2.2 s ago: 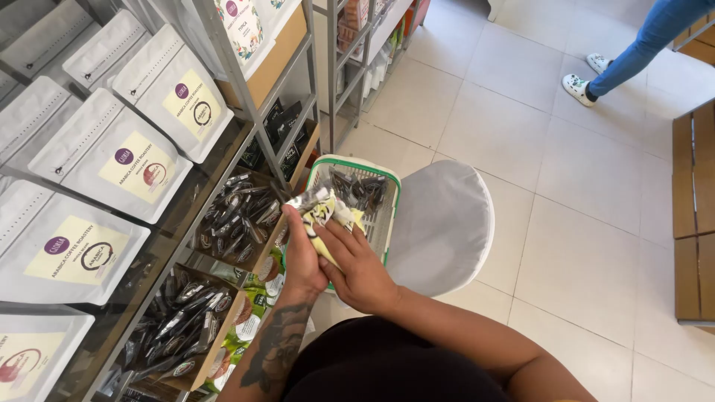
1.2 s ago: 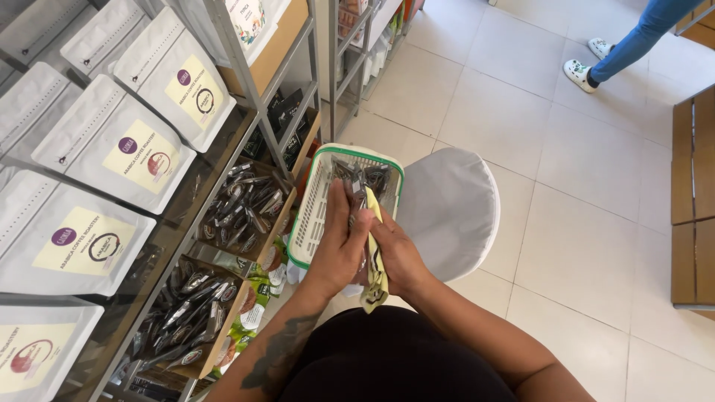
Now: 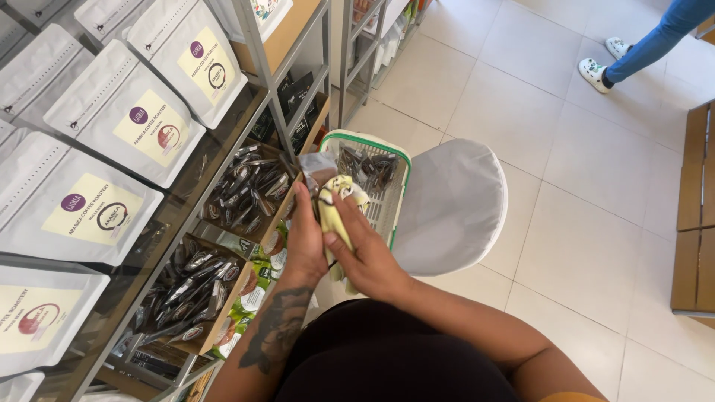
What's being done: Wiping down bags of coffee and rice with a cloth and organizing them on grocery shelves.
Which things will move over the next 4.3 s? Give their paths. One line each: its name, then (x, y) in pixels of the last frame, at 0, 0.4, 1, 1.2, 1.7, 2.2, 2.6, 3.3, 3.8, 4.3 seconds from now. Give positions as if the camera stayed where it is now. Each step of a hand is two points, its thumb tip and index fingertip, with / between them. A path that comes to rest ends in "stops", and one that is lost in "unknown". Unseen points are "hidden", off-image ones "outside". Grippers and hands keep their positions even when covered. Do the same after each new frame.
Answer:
yellow patterned cloth: (338, 210) (352, 242) (379, 227) (361, 220) (350, 218) (345, 225) (353, 223) (356, 212) (349, 219) (364, 231)
silver foil pouches with round label: (318, 184) (328, 200) (318, 197) (322, 198) (347, 192) (338, 185) (317, 189) (340, 188) stops
left hand: (296, 188)/(332, 179) (324, 193)/(314, 177) (299, 190)/(315, 180) (291, 184)/(320, 175) (317, 191)/(345, 190) (315, 183)/(334, 175) (296, 179)/(309, 168) (313, 190)/(342, 184) (307, 190)/(341, 184) (317, 186)/(335, 175)
right hand: (329, 238)/(335, 195) (332, 244)/(339, 204) (364, 218)/(361, 208) (349, 231)/(352, 208) (341, 232)/(342, 199) (338, 238)/(334, 202) (345, 234)/(346, 197) (347, 233)/(340, 198) (341, 254)/(330, 214) (360, 264)/(347, 231)

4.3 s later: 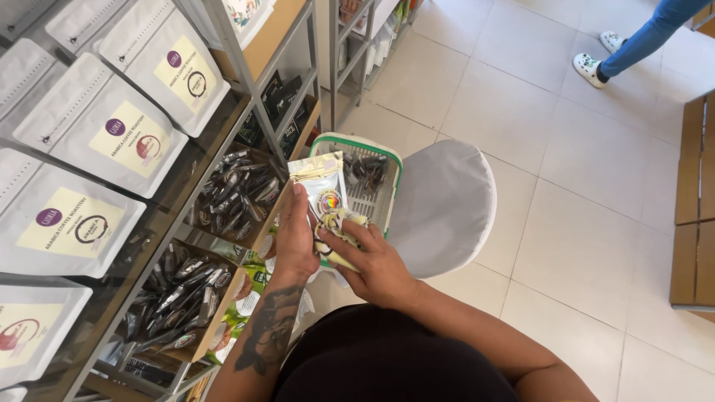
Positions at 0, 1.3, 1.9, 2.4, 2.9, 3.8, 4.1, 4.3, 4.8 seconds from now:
yellow patterned cloth: (341, 234) (375, 215) (387, 216) (395, 238) (397, 228) (367, 211) (366, 196) (354, 209) (350, 206)
silver foil pouches with round label: (322, 190) (365, 189) (365, 199) (361, 202) (366, 196) (347, 187) (348, 183) (338, 181) (331, 177)
left hand: (294, 190)/(313, 178) (342, 205)/(365, 195) (354, 207)/(368, 194) (340, 198)/(349, 184) (350, 196)/(362, 183) (338, 198)/(353, 190) (341, 197)/(357, 190) (326, 190)/(343, 185) (316, 184)/(332, 174)
right hand: (338, 268)/(323, 236) (366, 242)/(364, 206) (380, 235)/(382, 201) (387, 256)/(389, 220) (384, 254)/(385, 215) (360, 221)/(360, 189) (361, 212)/(367, 175) (346, 232)/(345, 201) (340, 237)/(339, 203)

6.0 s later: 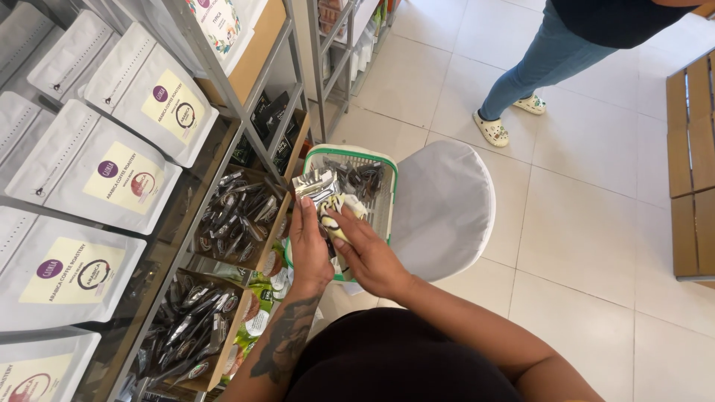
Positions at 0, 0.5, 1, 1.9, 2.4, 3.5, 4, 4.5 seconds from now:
yellow patterned cloth: (341, 217) (339, 217) (341, 212) (373, 260) (376, 255) (365, 275) (359, 272) (382, 243)
silver foil pouches with round label: (318, 194) (320, 194) (326, 199) (334, 202) (331, 201) (313, 197) (307, 197) (306, 201)
left hand: (302, 202)/(318, 190) (303, 202)/(321, 191) (313, 211)/(335, 202) (333, 205)/(333, 190) (328, 203)/(325, 193) (323, 204)/(315, 195) (316, 203)/(306, 192) (312, 207)/(307, 195)
right hand: (338, 244)/(331, 212) (335, 249)/(329, 216) (335, 242)/(329, 209) (363, 224)/(357, 220) (373, 214)/(363, 213) (354, 234)/(340, 236) (341, 262)/(334, 246) (378, 220)/(368, 212)

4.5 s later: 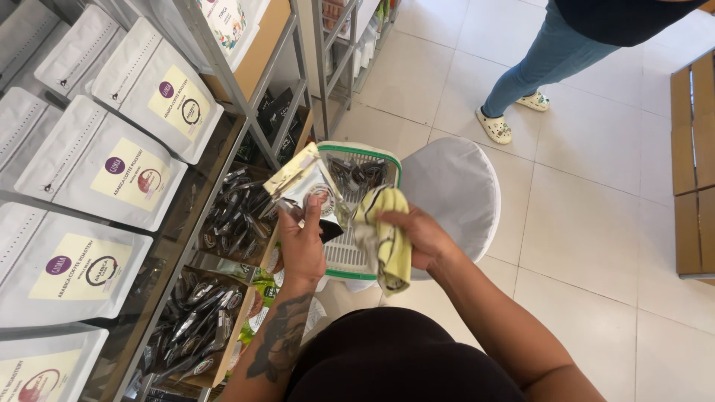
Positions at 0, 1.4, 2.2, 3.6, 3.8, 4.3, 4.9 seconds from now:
yellow patterned cloth: (384, 237) (340, 209) (346, 200) (383, 208) (383, 211) (383, 235) (373, 241)
silver foil pouches with round label: (307, 194) (323, 201) (327, 200) (355, 224) (353, 224) (341, 212) (342, 228)
left hand: (313, 201)/(308, 188) (312, 208)/(337, 199) (317, 207)/(338, 196) (347, 215)/(351, 209) (343, 214)/(348, 209) (324, 207)/(327, 201) (330, 232)/(334, 230)
right hand: (380, 214)/(370, 205) (336, 240)/(335, 206) (340, 226)/(339, 194) (372, 203)/(373, 181) (372, 205)/(373, 184) (373, 213)/(369, 198) (363, 224)/(361, 215)

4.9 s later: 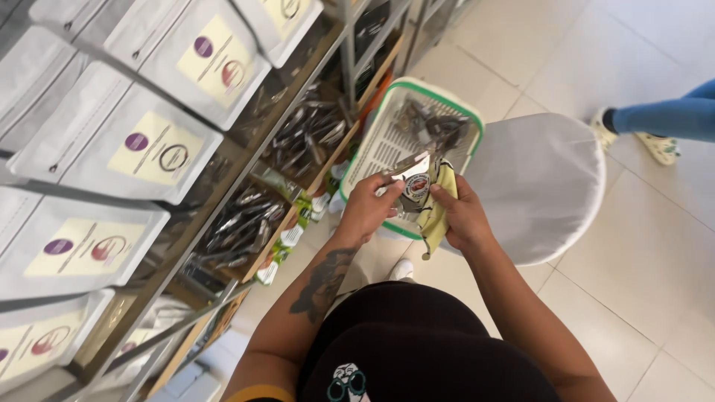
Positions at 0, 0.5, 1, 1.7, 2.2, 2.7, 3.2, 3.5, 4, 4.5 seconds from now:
yellow patterned cloth: (438, 207) (373, 195) (340, 161) (333, 142) (326, 145) (367, 156) (410, 156) (404, 178) (436, 176) (342, 181)
silver foil pouches with round label: (411, 183) (350, 178) (328, 142) (330, 124) (332, 121) (299, 161) stops
small foil pouch with brown contents: hidden hidden hidden hidden hidden hidden (421, 125) (395, 154) (376, 190) (337, 201)
left hand: (401, 183)/(402, 183) (337, 175)/(337, 173) (319, 135)/(318, 130) (322, 132)/(319, 135) (314, 125)/(310, 129) (351, 130)/(345, 116) (393, 150)/(392, 137) (393, 170)/(390, 141) (377, 183)/(376, 179) (312, 177)/(352, 170)
right hand: (434, 186)/(433, 176) (365, 177)/(369, 163) (336, 147)/(335, 139) (331, 129)/(325, 127) (324, 131)/(320, 130) (370, 147)/(371, 141) (409, 151)/(417, 137) (402, 170)/(404, 161) (433, 167)/(434, 149) (347, 209)/(343, 174)

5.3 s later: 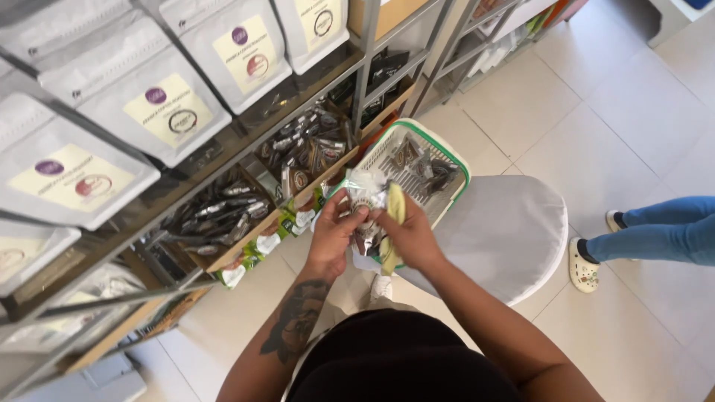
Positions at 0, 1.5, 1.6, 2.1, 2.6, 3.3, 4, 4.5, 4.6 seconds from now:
yellow patterned cloth: (392, 223) (391, 209) (381, 208) (337, 184) (341, 153) (338, 184) (331, 177) (381, 193) (403, 184)
small foil pouch with brown contents: (365, 208) (354, 213) (347, 207) (311, 185) (303, 171) (313, 169) (320, 168) hidden hidden
left hand: (360, 207)/(353, 188) (354, 221)/(353, 209) (346, 217)/(344, 202) (300, 195)/(287, 185) (297, 169)/(291, 170) (309, 172)/(302, 170) (314, 166)/(312, 167) (352, 176)/(334, 160) (373, 180)/(360, 163)
right hand: (376, 214)/(377, 200) (371, 208)/(370, 203) (361, 201)/(363, 197) (326, 178)/(322, 170) (334, 148)/(331, 141) (336, 176)/(335, 169) (326, 167)/(322, 163) (379, 191)/(381, 178) (400, 183)/(405, 167)

